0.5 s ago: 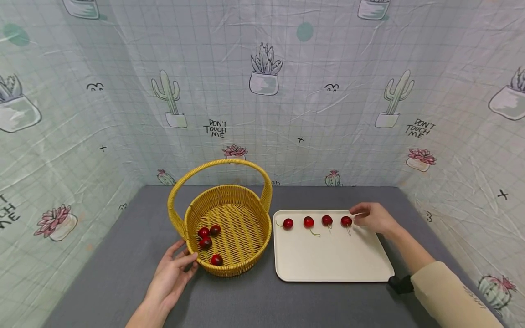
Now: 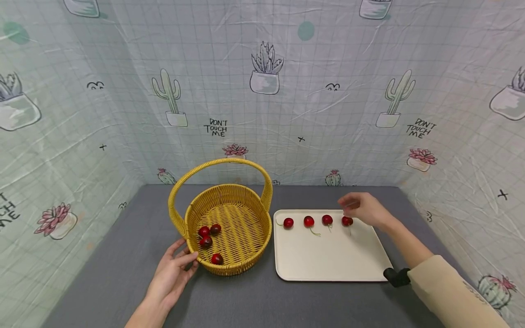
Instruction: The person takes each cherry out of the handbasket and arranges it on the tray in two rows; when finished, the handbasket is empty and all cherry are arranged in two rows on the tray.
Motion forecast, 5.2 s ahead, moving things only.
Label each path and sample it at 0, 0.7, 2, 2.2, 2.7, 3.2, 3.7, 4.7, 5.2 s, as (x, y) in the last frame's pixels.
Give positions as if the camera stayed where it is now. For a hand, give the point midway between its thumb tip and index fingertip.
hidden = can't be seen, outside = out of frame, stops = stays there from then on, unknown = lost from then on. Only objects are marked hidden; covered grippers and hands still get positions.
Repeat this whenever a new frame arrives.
red cherry: (217, 259) (217, 259) (217, 259) (217, 259) (217, 259) (216, 259) (215, 260) (230, 243) (252, 242)
right hand: (339, 209) (305, 214) (242, 240) (235, 244) (219, 255) (213, 261) (213, 262) (227, 247) (249, 246)

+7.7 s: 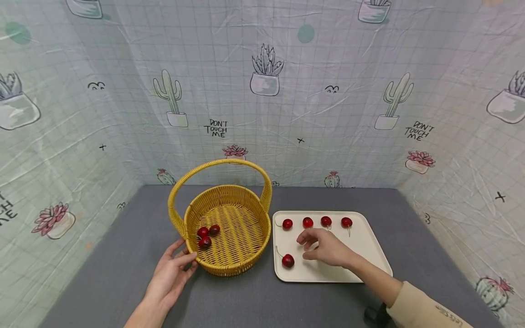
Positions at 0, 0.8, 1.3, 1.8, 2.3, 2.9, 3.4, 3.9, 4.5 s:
red cherry: (214, 230) (214, 230) (214, 230) (214, 230) (215, 230) (218, 232) (223, 233) (234, 235) (263, 235)
right hand: (299, 251) (255, 233) (233, 234) (219, 235) (212, 233) (213, 236) (220, 236) (231, 237) (260, 238)

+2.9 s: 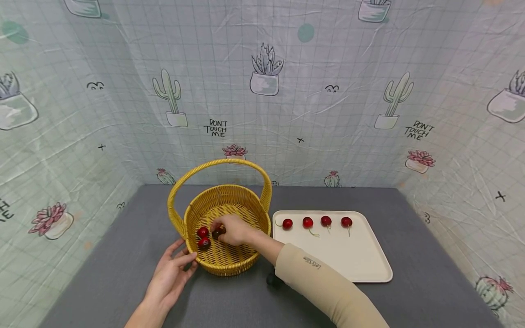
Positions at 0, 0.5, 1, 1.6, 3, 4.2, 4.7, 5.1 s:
red cherry: (217, 232) (223, 233) (234, 235) (263, 235) (318, 257) (317, 269) stops
right hand: (213, 236) (220, 236) (231, 238) (260, 238) (316, 261) (315, 267) (298, 247) (269, 237)

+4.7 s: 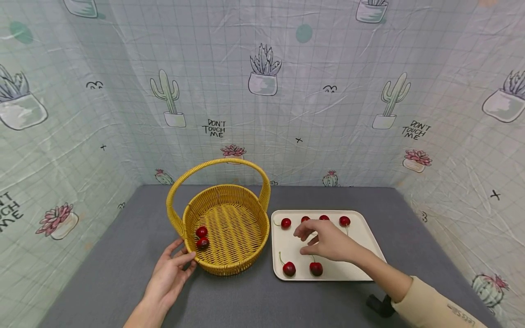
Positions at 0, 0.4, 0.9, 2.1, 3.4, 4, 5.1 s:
red cherry: (203, 243) (203, 243) (203, 243) (203, 243) (208, 246) (219, 243) (272, 239)
right hand: (296, 246) (268, 237) (238, 238) (200, 246) (206, 249) (216, 246) (269, 243)

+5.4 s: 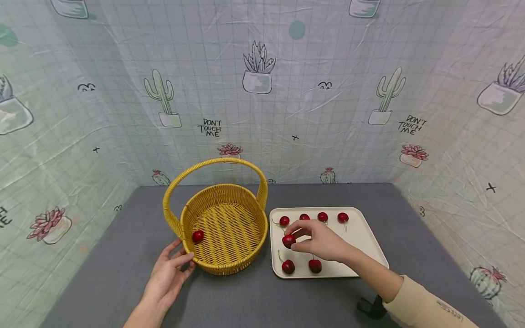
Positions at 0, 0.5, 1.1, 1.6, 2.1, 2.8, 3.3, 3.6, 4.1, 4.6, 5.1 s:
red cherry: (289, 241) (316, 244) (332, 256) (337, 262) stops
right hand: (286, 244) (314, 246) (330, 261) (335, 266) (336, 266) (337, 264) (317, 239) (293, 233) (253, 227) (222, 228) (204, 235)

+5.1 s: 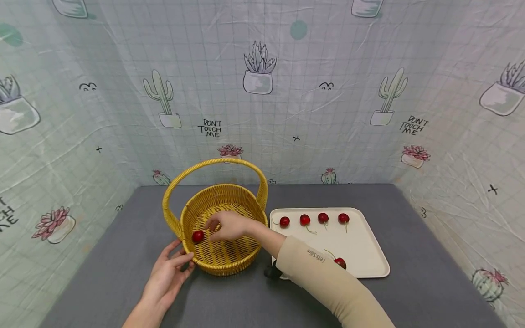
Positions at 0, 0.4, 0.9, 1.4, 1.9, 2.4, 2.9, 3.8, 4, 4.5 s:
red cherry: (198, 237) (198, 237) (197, 238) (200, 239) (204, 237) (220, 237) (235, 238) (273, 241) (283, 242) (304, 242)
right hand: (204, 235) (197, 236) (193, 240) (197, 240) (201, 240) (218, 240) (232, 240) (272, 245) (282, 245) (304, 246)

